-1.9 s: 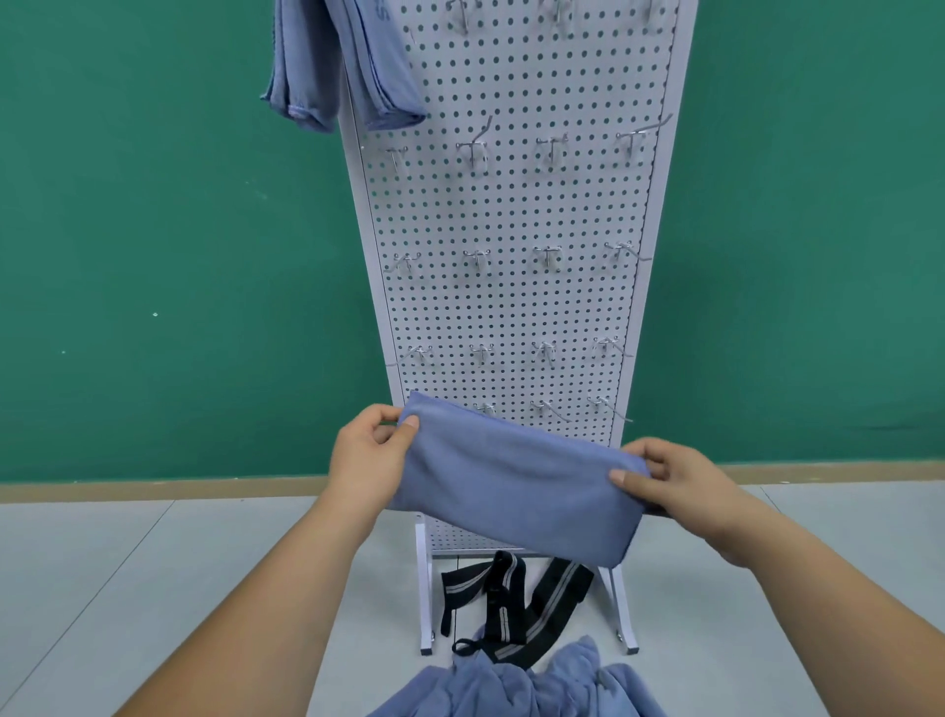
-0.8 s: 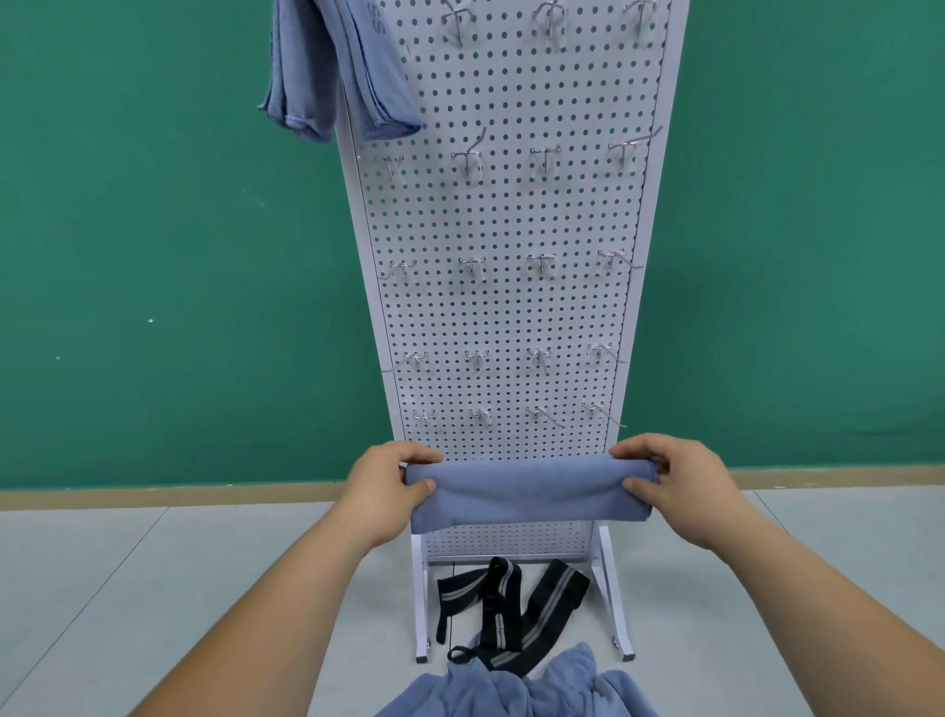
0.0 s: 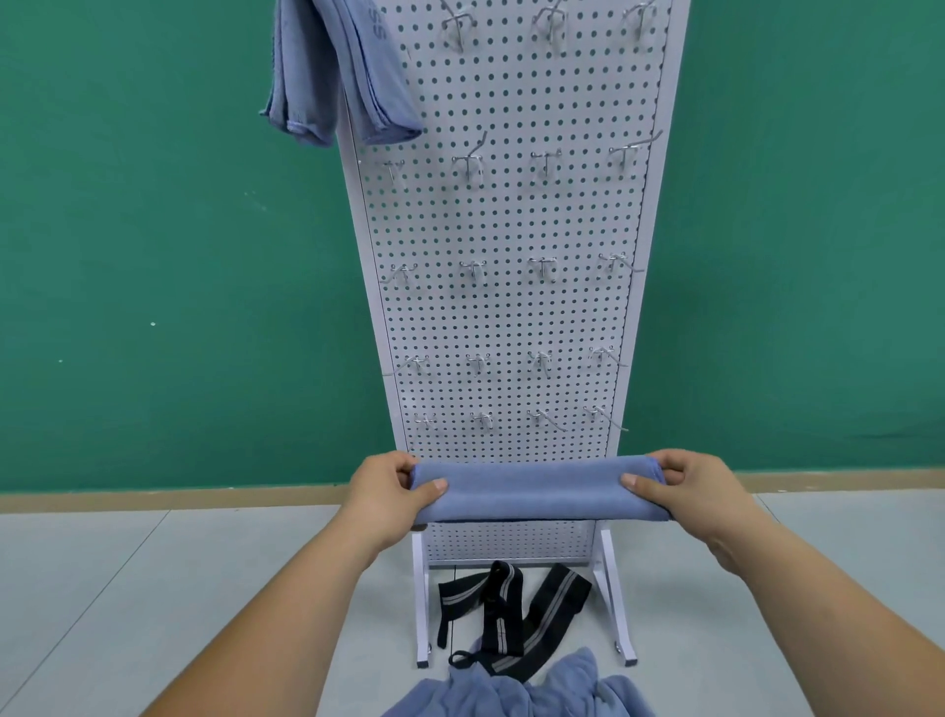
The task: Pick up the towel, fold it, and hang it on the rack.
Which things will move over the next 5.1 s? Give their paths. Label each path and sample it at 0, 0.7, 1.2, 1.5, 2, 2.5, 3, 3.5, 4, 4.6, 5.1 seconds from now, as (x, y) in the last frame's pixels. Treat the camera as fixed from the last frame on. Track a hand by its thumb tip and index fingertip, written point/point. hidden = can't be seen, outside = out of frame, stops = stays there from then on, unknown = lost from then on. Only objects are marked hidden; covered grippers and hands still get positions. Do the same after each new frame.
blue towel: (537, 489) (509, 440) (490, 315) (464, 187) outside (452, 51) (432, 112) stops
blue towel: hidden hidden hidden hidden hidden hidden hidden hidden outside outside (583, 628)
left hand: (444, 483)/(426, 484) (493, 447)/(488, 424) (475, 315)/(480, 287) (427, 181)/(438, 149) outside (399, 38)/(407, 40) (422, 209)/(411, 155) (479, 596)/(478, 546) outside (547, 674)/(549, 672) (544, 530)/(531, 529)
right hand: (625, 480)/(632, 475) (531, 451)/(539, 421) (497, 323)/(498, 290) (479, 167)/(480, 134) outside (481, 34)/(458, 13) (471, 173)/(478, 109) (525, 590)/(519, 543) outside (587, 689)/(588, 686) (587, 514)/(593, 520)

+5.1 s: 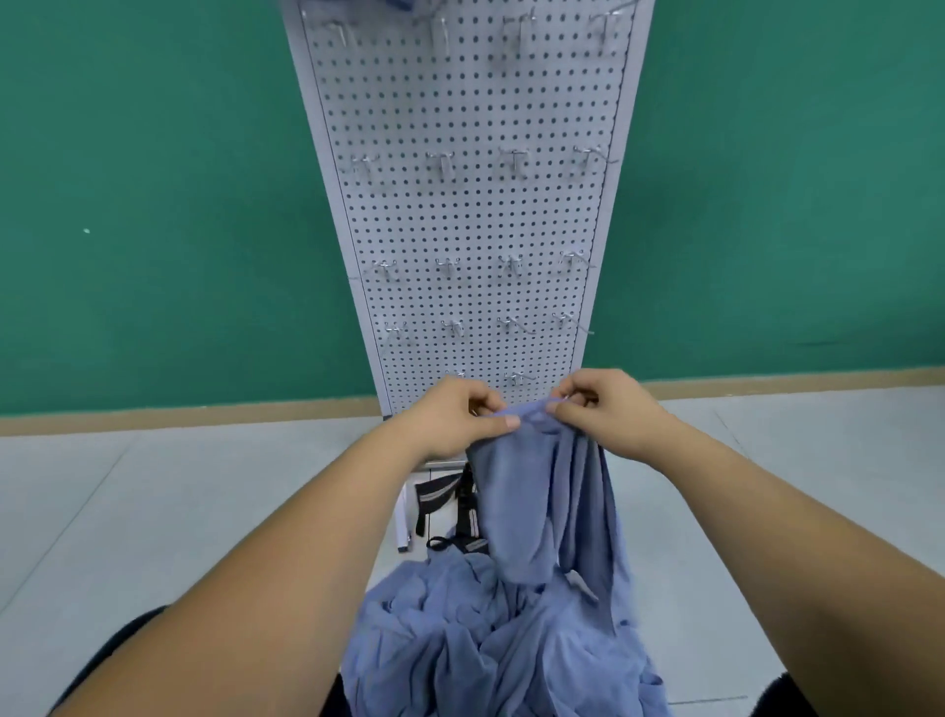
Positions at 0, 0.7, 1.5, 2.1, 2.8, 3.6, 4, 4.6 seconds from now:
blue towel: (546, 503) (499, 462) (519, 482) (499, 419) (523, 486) (490, 467) (500, 470) (507, 483)
left hand: (513, 423)/(501, 423) (438, 366)/(432, 375) (501, 395)/(502, 400) (394, 365)/(398, 373) (479, 394)/(479, 376) (482, 387)/(477, 368) (505, 381)/(496, 368) (498, 387)/(497, 385)
right hand: (553, 408)/(558, 413) (552, 395)/(559, 402) (509, 392)/(514, 398) (591, 379)/(588, 386) (511, 388)/(511, 388) (528, 399)/(495, 386) (513, 388)/(519, 380) (504, 389)/(508, 401)

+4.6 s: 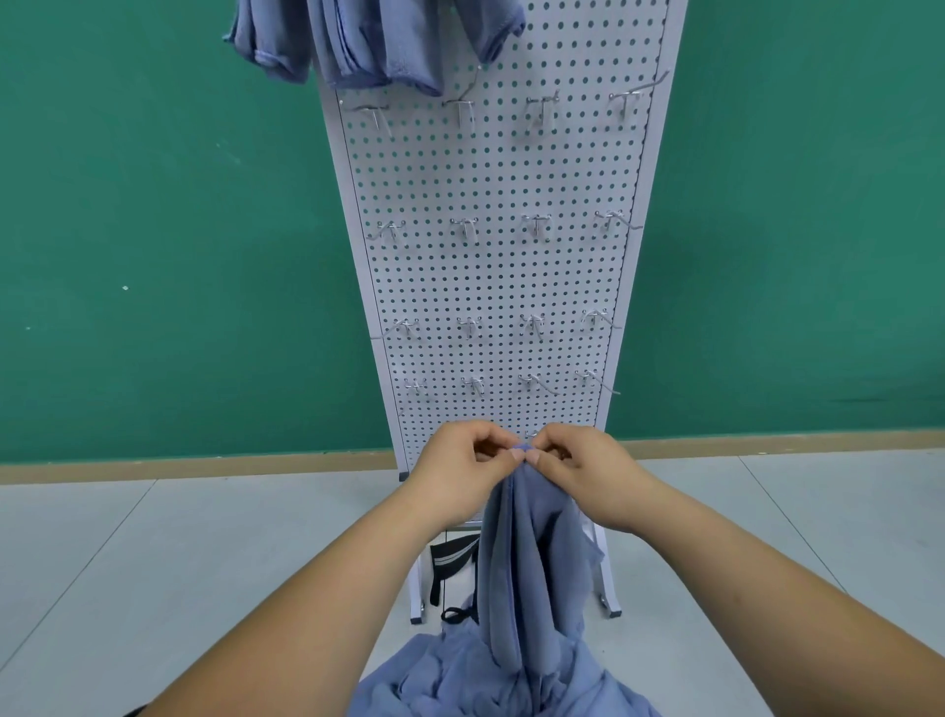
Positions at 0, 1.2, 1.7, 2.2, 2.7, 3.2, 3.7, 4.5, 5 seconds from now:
blue towel: (532, 559) (509, 494) (512, 497) (542, 449) (529, 508) (525, 556) (541, 503) (512, 507) (517, 529)
left hand: (522, 451)/(520, 448) (397, 415)/(399, 416) (380, 423)/(391, 424) (405, 372)/(417, 381) (493, 447)/(490, 451) (507, 455)/(515, 457) (469, 466)/(472, 462) (454, 434)/(464, 404) (499, 417)/(509, 412)
right hand: (527, 453)/(532, 466) (620, 434)/(620, 431) (623, 435)/(636, 434) (668, 369)/(652, 378) (551, 439)/(554, 440) (520, 463)/(515, 448) (559, 442)/(551, 436) (561, 445)/(561, 444) (542, 533)/(541, 503)

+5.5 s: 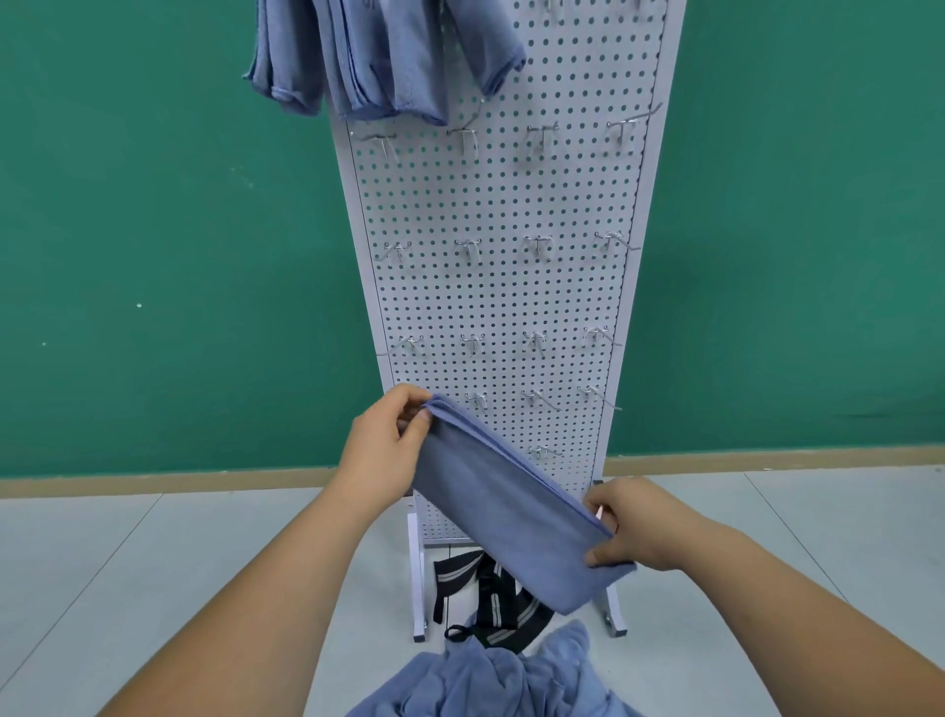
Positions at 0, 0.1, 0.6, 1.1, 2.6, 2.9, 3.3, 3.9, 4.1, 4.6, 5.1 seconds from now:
blue towel: (512, 506) (511, 502) (536, 479) (538, 472) (531, 505) (526, 494) (527, 463) (551, 294) (566, 160) outside (557, 44)
left hand: (425, 412)/(438, 408) (416, 413)/(425, 412) (422, 433)/(411, 432) (412, 448)/(425, 413) (459, 476)/(457, 463) (508, 493)/(498, 456) (518, 466)/(518, 438) (548, 274)/(542, 232) (555, 115)/(550, 53) outside (529, 24)/(544, 55)
right hand: (591, 561)/(614, 530) (601, 544)/(632, 524) (627, 441)/(641, 435) (639, 435)/(629, 418) (595, 483)/(596, 472) (544, 495)/(549, 453) (535, 465)/(543, 445) (579, 285)/(589, 255) (621, 120)/(624, 81) outside (596, 2)/outside

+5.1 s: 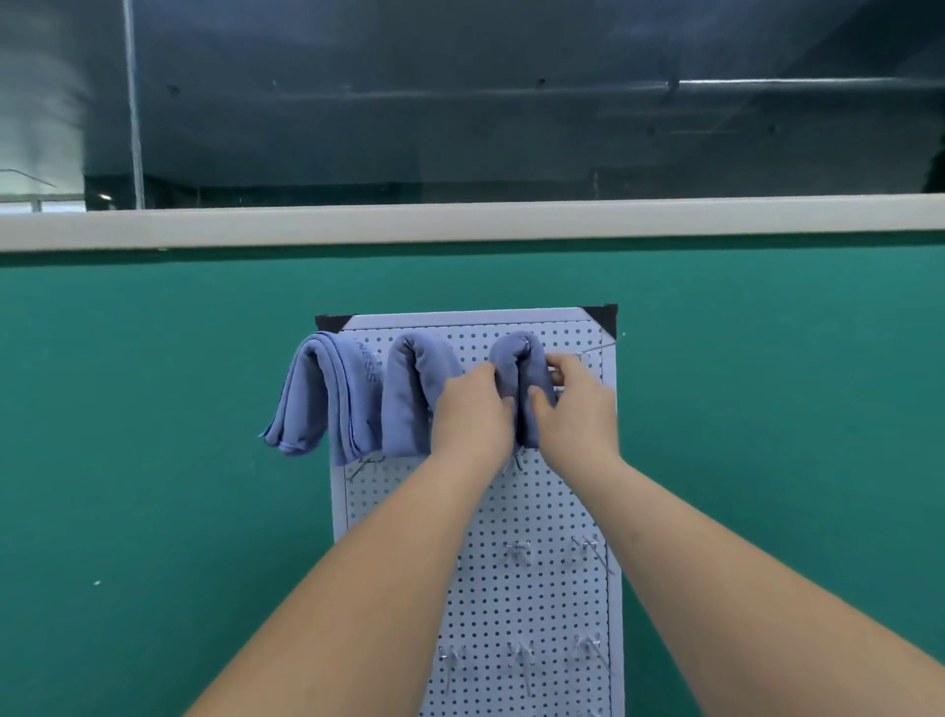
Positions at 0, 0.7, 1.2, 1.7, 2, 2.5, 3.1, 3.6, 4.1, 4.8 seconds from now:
blue towel: (521, 373) (496, 402) stops
left hand: (492, 398)/(505, 424) (510, 585)/(494, 519) outside outside outside outside outside outside outside outside
right hand: (542, 388)/(538, 367) (547, 583)/(564, 516) outside outside outside outside outside outside outside outside

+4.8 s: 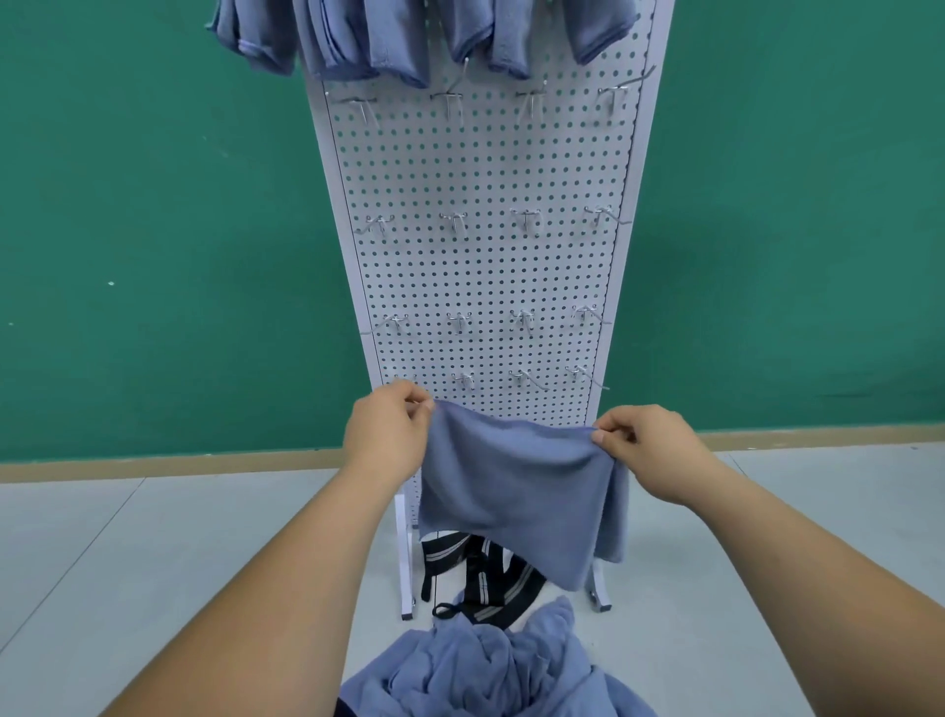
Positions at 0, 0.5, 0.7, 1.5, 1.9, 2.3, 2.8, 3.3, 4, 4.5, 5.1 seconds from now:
blue towel with printed logo: (524, 485) (530, 548) (523, 528) (538, 557) (527, 517) (518, 483) (525, 500) (541, 532) (551, 535) (536, 539) (529, 500)
left hand: (426, 402)/(431, 402) (522, 435)/(520, 439) (490, 418)/(491, 425) (541, 457)/(539, 447) (522, 438)/(522, 444) (444, 401)/(444, 409) (447, 420)/(449, 419) (518, 428)/(520, 409) (531, 440)/(532, 417) (519, 447)/(534, 437) (429, 397)/(427, 399)
right hand: (596, 435)/(595, 444) (558, 442)/(554, 446) (588, 439)/(587, 446) (548, 445)/(540, 450) (560, 437)/(561, 439) (610, 428)/(610, 434) (602, 421)/(601, 418) (552, 446)/(543, 444) (543, 447)/(547, 453) (542, 447)/(550, 454) (620, 444)/(627, 438)

